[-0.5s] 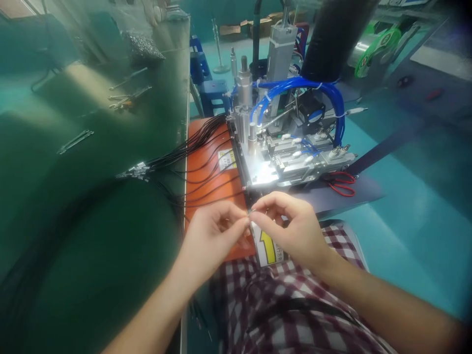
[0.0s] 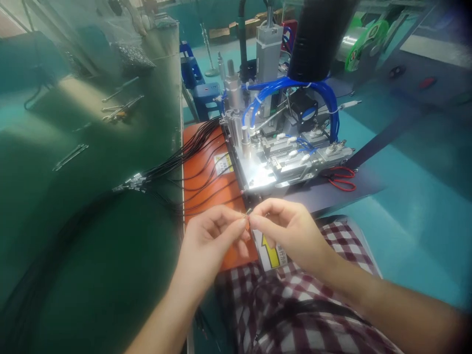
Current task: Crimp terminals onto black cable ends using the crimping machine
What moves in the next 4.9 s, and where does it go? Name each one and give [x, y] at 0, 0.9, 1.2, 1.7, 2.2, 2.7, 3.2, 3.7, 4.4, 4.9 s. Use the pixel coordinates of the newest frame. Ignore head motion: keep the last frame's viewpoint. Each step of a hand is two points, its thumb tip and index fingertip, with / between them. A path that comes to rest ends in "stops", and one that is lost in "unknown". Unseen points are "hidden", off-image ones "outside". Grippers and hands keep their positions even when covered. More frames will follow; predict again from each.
black cable with stripped end: [247, 215] [250, 215] [246, 220] [251, 217] [252, 218] [251, 220] [252, 219] [251, 220] [254, 223] [254, 225]
left hand: [250, 221]/[246, 230] [253, 217]/[249, 223] [254, 219]/[250, 225] [252, 221]/[250, 220] [255, 221]/[250, 230] [253, 220]/[248, 230] [254, 220]/[250, 229] [253, 221]/[250, 229] [258, 225]/[254, 233] [255, 225]/[253, 233]
right hand: [249, 219]/[254, 226] [259, 212]/[255, 212] [256, 216]/[254, 223] [257, 213]/[258, 222] [256, 218]/[257, 221] [252, 219]/[254, 226] [253, 223]/[258, 225] [254, 220]/[258, 228] [257, 220]/[261, 227] [256, 217]/[264, 233]

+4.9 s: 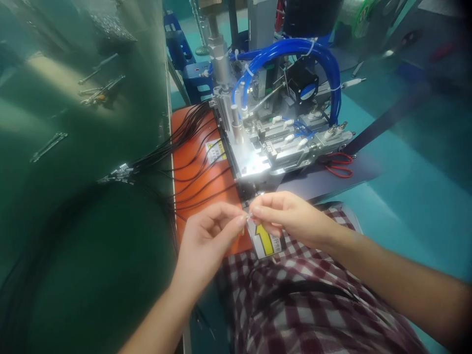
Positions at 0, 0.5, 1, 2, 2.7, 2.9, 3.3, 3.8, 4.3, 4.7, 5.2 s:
left hand: [247, 216]/[245, 223] [250, 215]/[246, 223] [245, 213]/[243, 222] [247, 213]/[247, 218] [247, 215]/[242, 227] [247, 219]/[241, 232] [243, 215]/[240, 225] [242, 213]/[242, 216] [245, 216]/[240, 229] [244, 216]/[239, 225] [241, 214]/[239, 222]
right hand: [248, 207]/[257, 223] [249, 212]/[255, 220] [250, 215]/[251, 219] [248, 214]/[252, 218] [253, 218]/[255, 228] [262, 205]/[263, 216] [253, 217]/[249, 223] [248, 218]/[248, 227] [249, 222]/[250, 224] [243, 224]/[248, 234] [259, 224]/[241, 219]

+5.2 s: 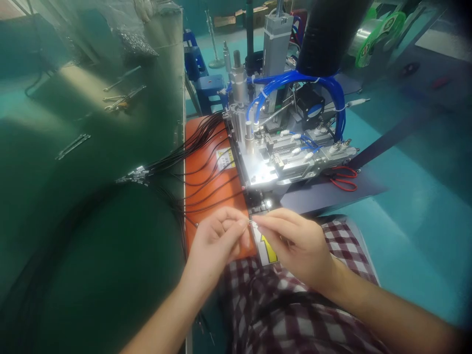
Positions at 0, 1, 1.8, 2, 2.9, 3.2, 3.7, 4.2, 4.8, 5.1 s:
black cable with stripped end: [249, 221] [253, 222] [253, 226] [253, 222] [248, 222] [254, 212] [266, 205] [263, 208] [261, 208] [260, 205]
left hand: [250, 219]/[247, 227] [259, 224]/[253, 220] [259, 229]/[252, 239] [255, 224]/[251, 233] [250, 220]/[247, 228] [255, 210]/[250, 221] [268, 203]/[262, 209] [265, 207]/[257, 213] [263, 208]/[259, 202] [260, 210]/[256, 206]
right hand: [266, 229]/[250, 224] [256, 219]/[259, 229] [258, 215]/[257, 223] [260, 218]/[257, 220] [255, 220]/[260, 233] [263, 209]/[262, 222] [270, 206]/[273, 216] [270, 208]/[271, 219] [268, 204]/[272, 214] [271, 200]/[271, 209]

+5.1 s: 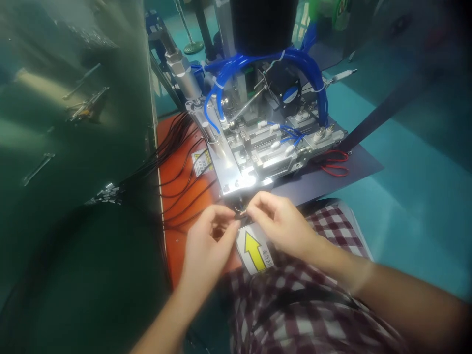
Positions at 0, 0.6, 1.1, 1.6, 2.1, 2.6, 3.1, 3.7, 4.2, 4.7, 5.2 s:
black cable with stripped end: [238, 215] [246, 210] stops
left hand: [239, 221]/[235, 217] [236, 221]/[244, 215] [237, 219]/[247, 213] [237, 219]/[248, 213] [237, 220]/[251, 213] [233, 219]/[248, 211] stops
right hand: [250, 209]/[251, 219] [253, 205]/[256, 212] [254, 203]/[261, 210] [254, 203]/[259, 209] [256, 203]/[261, 211] [255, 203]/[260, 211] [254, 203]/[259, 210] stops

